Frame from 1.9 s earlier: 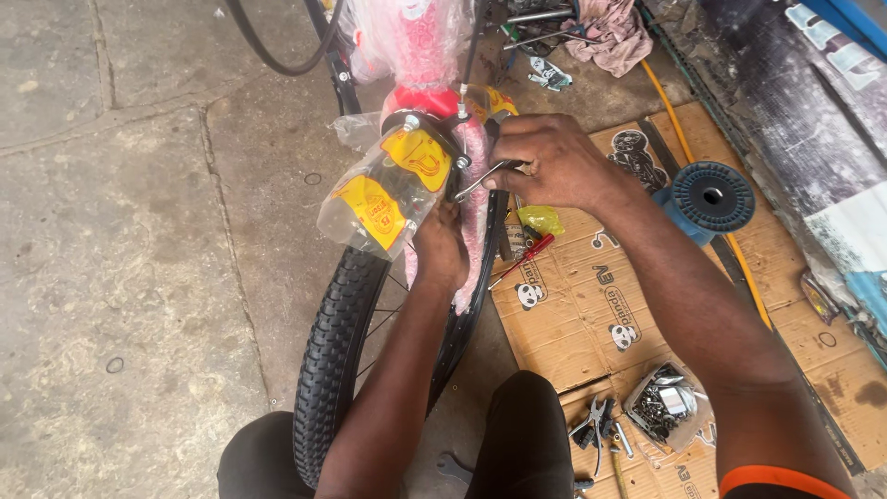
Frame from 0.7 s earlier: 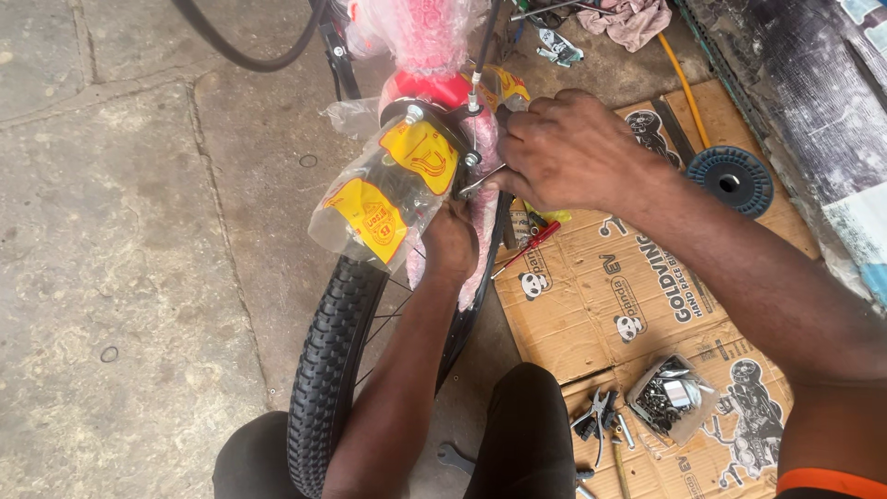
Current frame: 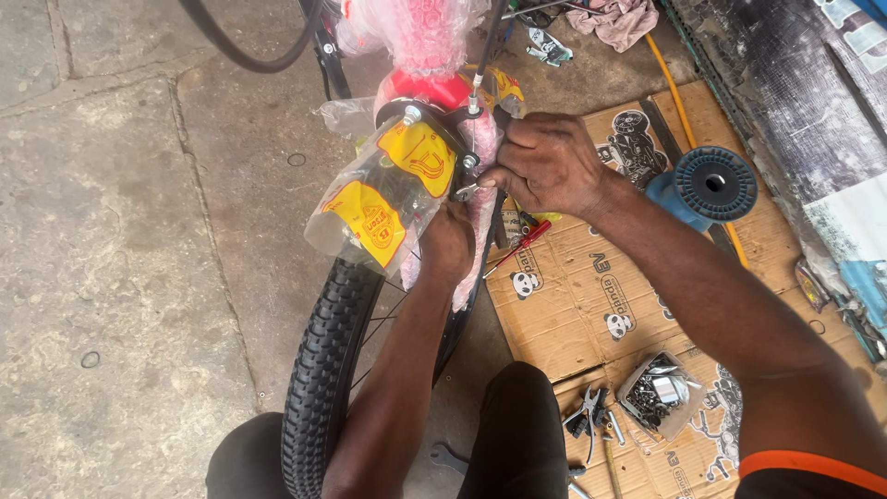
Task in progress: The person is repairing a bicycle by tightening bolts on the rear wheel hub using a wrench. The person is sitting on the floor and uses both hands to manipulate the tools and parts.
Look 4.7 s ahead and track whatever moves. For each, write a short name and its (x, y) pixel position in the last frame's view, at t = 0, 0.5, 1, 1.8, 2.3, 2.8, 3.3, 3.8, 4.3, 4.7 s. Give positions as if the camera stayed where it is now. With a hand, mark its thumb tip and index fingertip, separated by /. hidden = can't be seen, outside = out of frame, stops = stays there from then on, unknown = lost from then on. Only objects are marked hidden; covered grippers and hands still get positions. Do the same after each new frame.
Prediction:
silver wrench: (477, 186) (483, 177) (533, 239) (573, 270) (556, 261) (498, 256) (524, 264) (550, 270) (553, 248) (553, 189)
pink plastic-wrapped bicycle: (419, 118) (417, 108) (422, 99) (487, 87) (490, 83) (427, 106) (452, 110) (415, 119) (435, 121) (456, 117)
left hand: (457, 205)/(462, 211) (459, 173)/(461, 156) (329, 416)/(333, 381) (468, 329)/(463, 290) (441, 242)/(451, 228) (396, 170)/(399, 157) (421, 173)/(439, 162) (400, 185)/(413, 173) (416, 174)/(431, 159) (428, 157)/(467, 150)
right hand: (477, 184)/(520, 174) (485, 173)/(492, 164) (502, 244)/(480, 241) (541, 264)/(511, 252) (527, 268)/(508, 265) (475, 268)/(469, 282) (504, 272)/(484, 288) (523, 276)/(506, 278) (525, 251)/(510, 252) (554, 206)/(539, 192)

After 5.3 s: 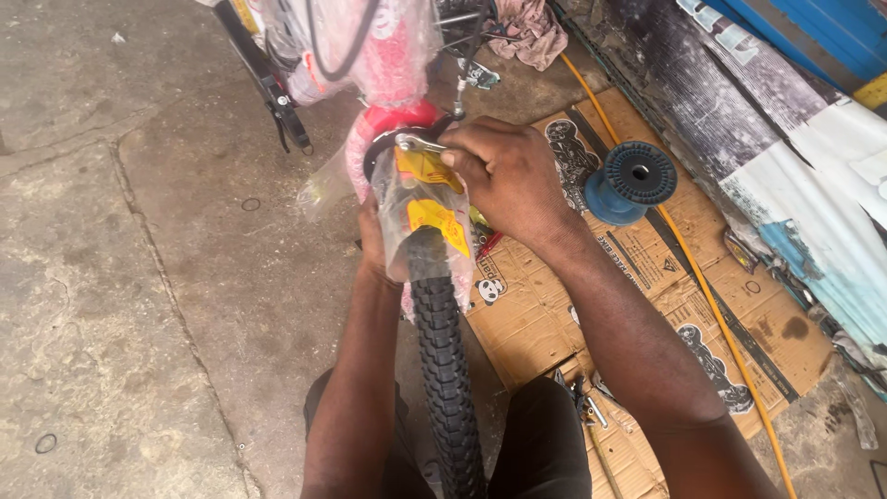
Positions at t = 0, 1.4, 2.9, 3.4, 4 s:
silver wrench: (432, 147) (407, 136) hidden (469, 174) (529, 165)
right hand: (446, 154)/(447, 142) (438, 122)/(433, 108) (503, 140)/(483, 112) (471, 191)/(466, 192) (486, 149)/(500, 147)

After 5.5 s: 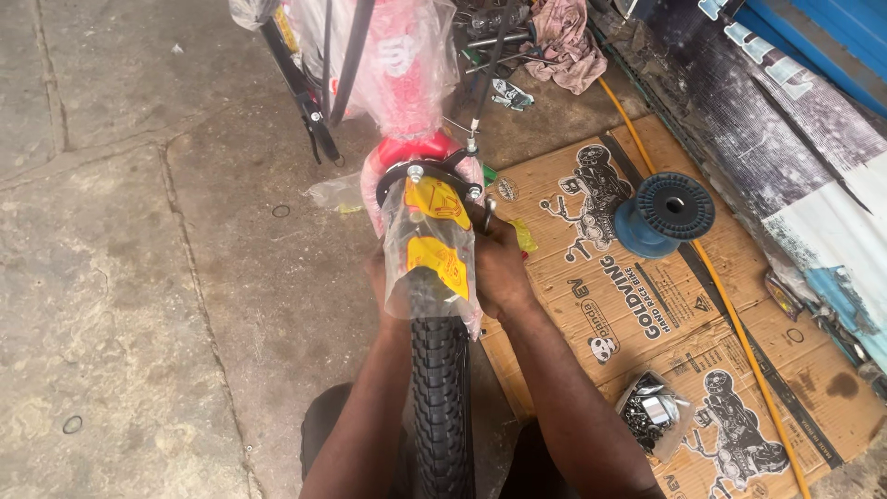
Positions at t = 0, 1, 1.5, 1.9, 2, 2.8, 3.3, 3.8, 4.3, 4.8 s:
silver wrench: (488, 218) (462, 188) (444, 169) (436, 166) (435, 167) (441, 168) (434, 166) (432, 168) hidden hidden
pink plastic-wrapped bicycle: (417, 173) (426, 171) (436, 168) (440, 168) (440, 168) (439, 166) (440, 167) (443, 168) (444, 170) (437, 173)
left hand: (408, 242)/(406, 229) (380, 215)/(427, 198) (384, 202)/(436, 182) (387, 200)/(440, 180) (389, 200)/(442, 182) (387, 201)/(444, 185) (389, 199)/(445, 182) (388, 201)/(443, 184) (388, 203)/(441, 184) (388, 207)/(449, 191)
right hand: (453, 229)/(442, 209) (510, 224)/(502, 205) (473, 170)/(446, 155) (478, 160)/(457, 159) (475, 158)/(460, 161) (478, 168)/(443, 164) (473, 173)/(457, 161) (474, 172)/(482, 157) (481, 182)/(458, 156) (473, 175)/(488, 168)

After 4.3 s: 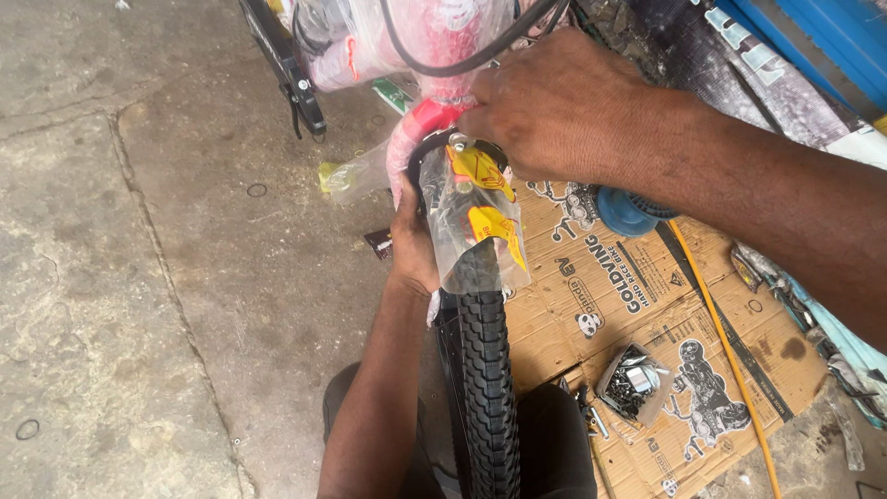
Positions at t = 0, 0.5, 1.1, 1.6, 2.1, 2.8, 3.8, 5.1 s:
silver wrench: hidden hidden hidden (428, 58) (500, 106) (499, 119) (507, 127) hidden
pink plastic-wrapped bicycle: (457, 143) (450, 145) (432, 154) (397, 147) (447, 130) (465, 149) (459, 133) (450, 133)
left hand: (400, 176)/(451, 158) (400, 180)/(459, 164) (388, 184)/(439, 166) (394, 193)/(426, 183) (391, 172)/(462, 156) (405, 180)/(453, 164) (405, 171)/(453, 177) (435, 172)/(474, 163)
right hand: (512, 152)/(487, 125) (507, 144)/(522, 137) (444, 122)/(437, 112) (414, 102)/(423, 74) (515, 89)/(532, 59) (513, 107)/(534, 96) (530, 117)/(541, 112) (453, 77)/(455, 46)

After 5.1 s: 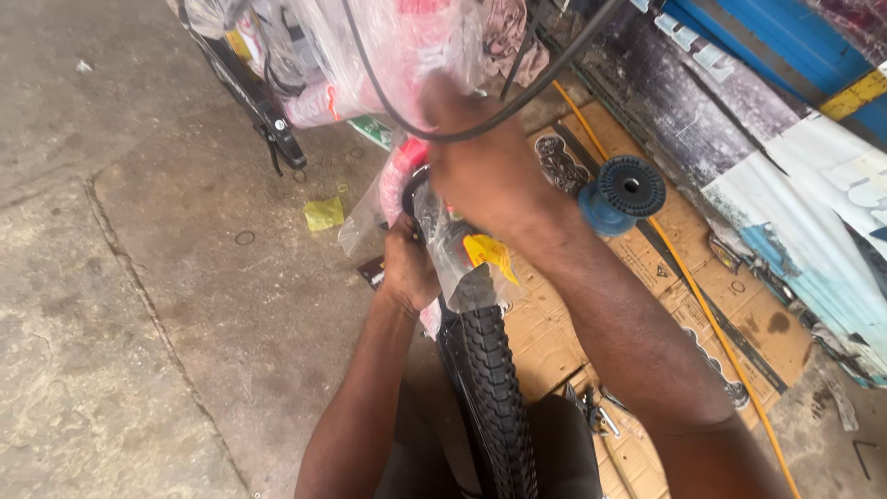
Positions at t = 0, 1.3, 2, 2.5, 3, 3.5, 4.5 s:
silver wrench: hidden (489, 187) (493, 189) (526, 179) (522, 161) (511, 172) (488, 196)
pink plastic-wrapped bicycle: (435, 172) (406, 181) (417, 183) (436, 175) (460, 160) (451, 167) (414, 182)
left hand: (425, 210)/(462, 197) (396, 224)/(398, 194) (398, 240)/(403, 209) (415, 242)/(389, 208) (448, 256)/(416, 211) (437, 247)/(419, 207) (415, 253)/(411, 222)
right hand: (438, 131)/(437, 106) (475, 218)/(465, 203) (482, 227)/(460, 193) (497, 210)/(489, 186) (508, 195)/(491, 177) (504, 206)/(488, 172) (485, 210)/(459, 200)

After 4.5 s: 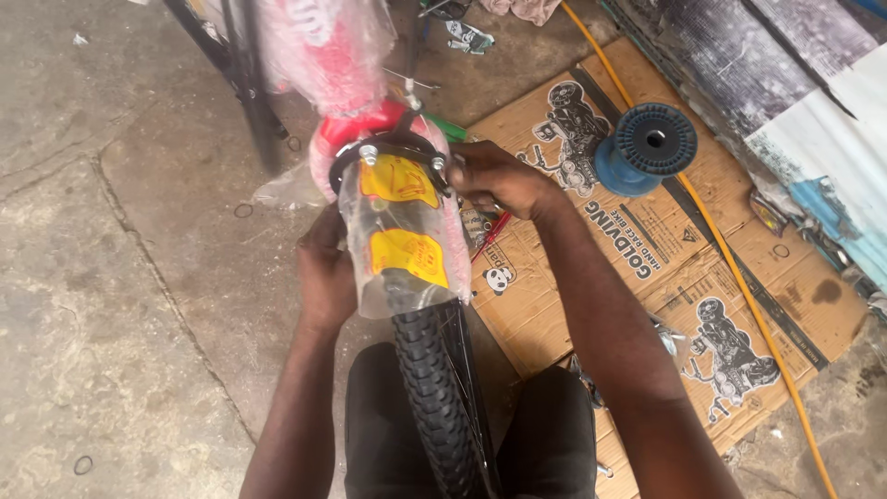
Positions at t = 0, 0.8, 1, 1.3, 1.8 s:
silver wrench: (459, 165) (472, 153) (514, 146) (507, 161) (435, 41)
pink plastic-wrapped bicycle: (370, 154) (397, 146) (400, 144) (394, 143) (388, 148)
left hand: (373, 234)/(369, 199) (375, 225)/(371, 196) (352, 218)/(397, 205) (364, 198)/(408, 174) (372, 192)/(400, 171)
right hand: (450, 183)/(431, 170) (458, 178)/(445, 158) (477, 162)/(480, 146) (464, 157)/(470, 142) (385, 44)/(401, 55)

